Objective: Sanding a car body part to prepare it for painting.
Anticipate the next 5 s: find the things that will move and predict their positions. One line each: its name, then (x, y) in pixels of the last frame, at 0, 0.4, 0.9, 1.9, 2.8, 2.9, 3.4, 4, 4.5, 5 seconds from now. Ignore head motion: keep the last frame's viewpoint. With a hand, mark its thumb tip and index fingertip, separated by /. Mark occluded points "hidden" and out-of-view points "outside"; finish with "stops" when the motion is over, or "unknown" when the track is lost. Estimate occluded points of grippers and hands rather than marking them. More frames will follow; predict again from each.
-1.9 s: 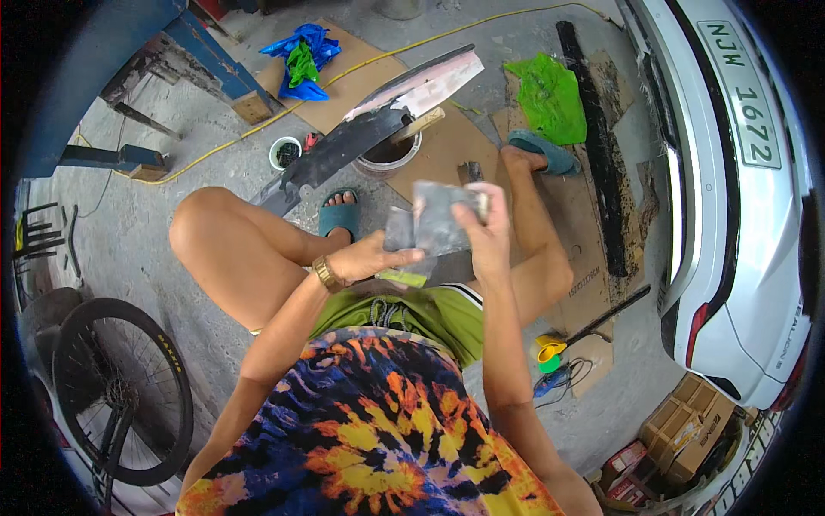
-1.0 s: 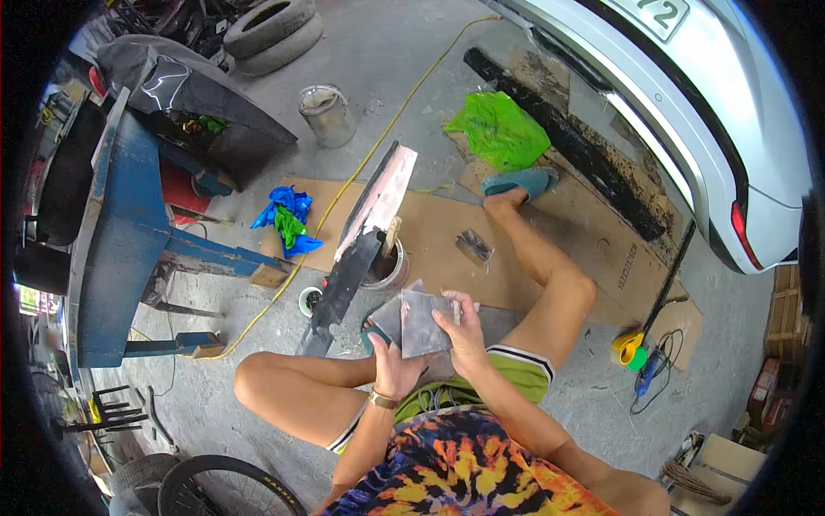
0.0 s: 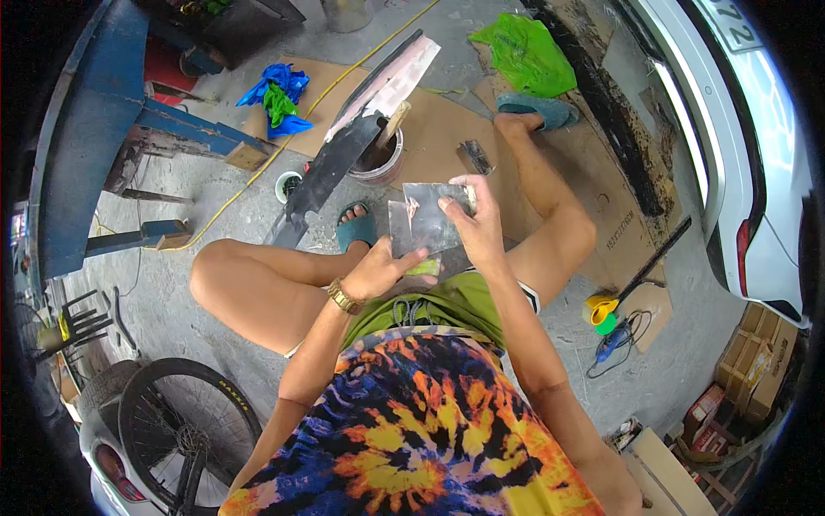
metal putty scraper with yellow-green grip: (405, 240) (416, 255) (410, 230) (416, 216) (406, 222) (403, 218) (411, 219) (407, 239) (378, 199) (405, 212)
metal putty scraper with whitish grip: (436, 217) (451, 219) (459, 221) (446, 226) (461, 225) (454, 220) (450, 208) (460, 194) (453, 254) (464, 198)
left hand: (426, 250)/(430, 240) (426, 269)/(424, 266) (407, 231)/(408, 240) (389, 237)/(400, 197) (411, 238)/(411, 226) (410, 233)/(409, 217) (429, 229)/(421, 210) (418, 255)/(415, 246) (381, 198)/(380, 204) (388, 229)/(401, 200)
right hand: (442, 202)/(453, 187) (465, 208)/(471, 187) (473, 226)/(479, 208) (469, 247)/(450, 227) (473, 218)/(483, 208) (461, 213)/(472, 203) (453, 197)/(460, 189) (465, 192)/(467, 176) (461, 247)/(460, 228) (479, 220)/(475, 198)

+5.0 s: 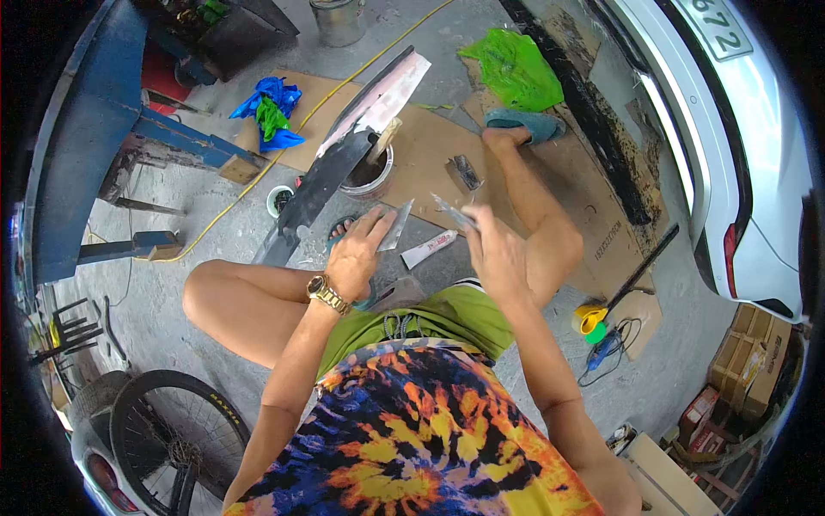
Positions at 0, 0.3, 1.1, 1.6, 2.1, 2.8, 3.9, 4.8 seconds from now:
metal putty scraper with yellow-green grip: (396, 227) (386, 228) (346, 215) (243, 143) (334, 90) (359, 90) (361, 91) (364, 96)
metal putty scraper with whitish grip: (454, 213) (456, 215) (459, 257) (440, 101) (432, 94) (407, 96) (397, 95) (395, 96)
long black car body panel with pink filler: (339, 159) (339, 159) (339, 159) (339, 159) (339, 159) (352, 150) (355, 137) (355, 129)
left hand: (379, 243)/(392, 215) (378, 246)/(382, 219) (347, 217)/(335, 198) (236, 140)/(231, 137) (328, 79)/(337, 86) (353, 79)/(351, 85) (352, 82)/(351, 87) (352, 89)/(355, 89)
right hand: (468, 234)/(464, 212) (460, 222)/(458, 206) (466, 247)/(468, 229) (452, 99)/(459, 96) (438, 84)/(445, 78) (420, 92)/(427, 85) (410, 91)/(415, 85) (404, 92)/(410, 87)

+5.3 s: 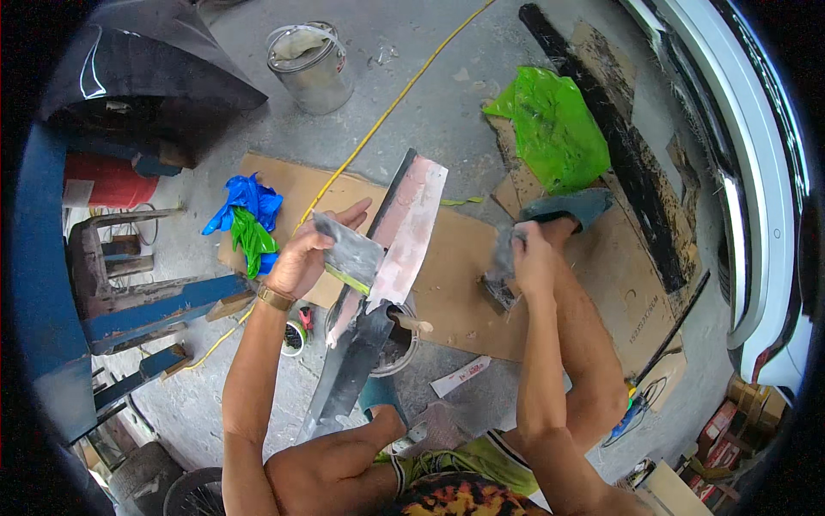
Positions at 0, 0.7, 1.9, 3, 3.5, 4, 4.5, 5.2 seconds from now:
metal putty scraper with yellow-green grip: (348, 253) (375, 191) (373, 195) (338, 179) (356, 194) (355, 194) (324, 184) (517, 260)
metal putty scraper with whitish grip: (507, 252) (443, 205) (429, 187) (485, 196) (419, 198) (414, 180) (495, 208) (528, 410)
left hand: (331, 242)/(354, 223) (353, 170)/(381, 160) (350, 173)/(364, 166) (317, 167)/(349, 148) (334, 171)/(371, 160) (332, 176)/(369, 163) (299, 171)/(319, 157) (355, 382)/(352, 349)
right hand: (513, 235)/(518, 223) (459, 194)/(463, 185) (443, 174)/(449, 166) (498, 173)/(499, 165) (436, 186)/(441, 176) (440, 163)/(444, 156) (516, 205)/(519, 195) (508, 342)/(494, 362)

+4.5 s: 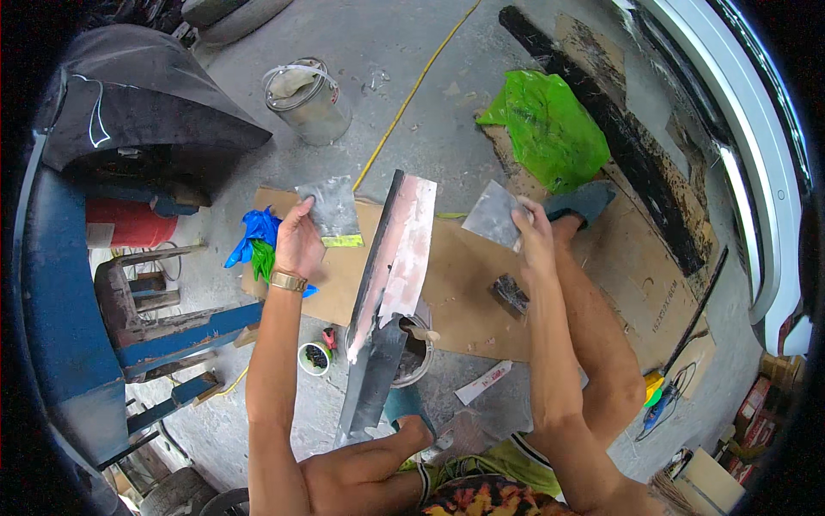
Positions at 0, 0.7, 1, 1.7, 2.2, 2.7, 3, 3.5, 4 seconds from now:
metal putty scraper with yellow-green grip: (331, 212) (500, 266) (510, 312) (496, 320) stops
metal putty scraper with whitish grip: (495, 215) (533, 407) (512, 353) (535, 362) (552, 369) outside outside outside outside
long black car body panel with pink filler: (384, 322) (384, 322) (384, 322) (372, 335) (316, 337) (282, 501) (285, 496) (199, 427) (186, 310)
left hand: (305, 203)/(323, 187) (353, 381)/(352, 354) (374, 462)/(398, 454) (364, 377)/(381, 362) (287, 416)/(293, 399) outside outside (392, 497)/(373, 461) (375, 491)/(359, 451)
right hand: (515, 210)/(517, 200) (501, 341)/(493, 362) (511, 317)/(505, 333) (509, 323)/(502, 331) (562, 337)/(543, 353) outside outside outside outside

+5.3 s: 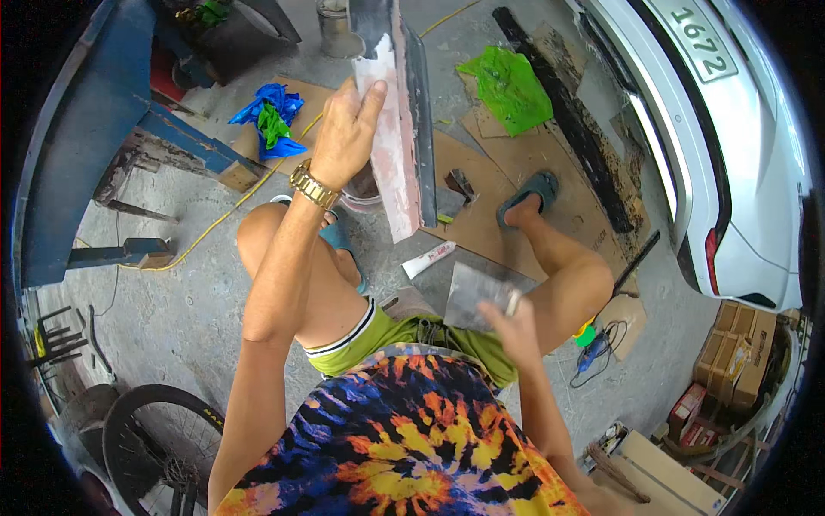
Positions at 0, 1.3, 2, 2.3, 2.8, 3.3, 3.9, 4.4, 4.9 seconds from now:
metal putty scraper with whitish grip: (480, 298) (465, 216) (450, 189) (447, 161) (433, 153) (433, 158) (437, 186) (471, 156) (464, 163)
long black car body panel with pink filler: (383, 45) (392, 64) (396, 72) (392, 64) (397, 64) (402, 64) (401, 63) (411, 50) (414, 56)
left hand: (383, 84)/(376, 89) (395, 102)/(379, 119) (393, 112)/(379, 140) (393, 108)/(380, 132) (399, 112)/(383, 118) (403, 109)/(392, 115) (404, 103)/(397, 108) (410, 98)/(396, 97) (413, 105)/(400, 107)
right hand: (479, 307)/(479, 300) (463, 214)/(472, 204) (460, 178)/(469, 170) (459, 152)/(469, 144) (444, 148)/(454, 133) (440, 161)/(451, 146) (441, 211)/(450, 194) (484, 156)/(491, 141) (473, 155)/(470, 137)

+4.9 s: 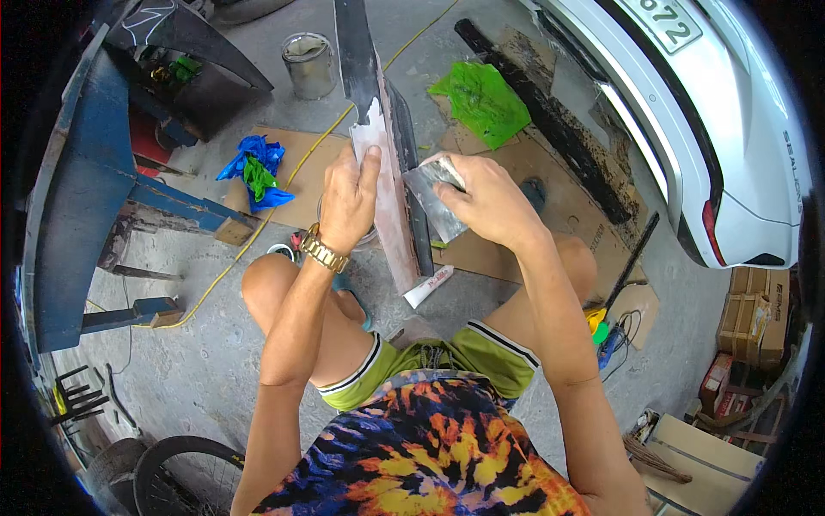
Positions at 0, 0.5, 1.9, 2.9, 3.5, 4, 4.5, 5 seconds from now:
metal putty scraper with whitish grip: (436, 197) (450, 183) (418, 236) (430, 265) (432, 261) (436, 249) (442, 219) (431, 262)
long black car body panel with pink filler: (370, 99) (376, 96) (365, 95) (361, 91) (354, 86) (352, 85) (352, 88) (371, 97)
left hand: (376, 149)/(367, 151) (381, 146)/(369, 142) (374, 142)/(357, 137) (370, 136)/(356, 142) (366, 134)/(352, 136) (365, 133)/(352, 140) (363, 132)/(353, 132) (375, 140)/(364, 140)
right hand: (443, 188)/(438, 170) (456, 186)/(451, 167) (424, 246)/(427, 228) (431, 278)/(431, 256) (431, 281)/(432, 253) (437, 267)/(438, 244) (456, 241)/(448, 218) (439, 280)/(430, 265)

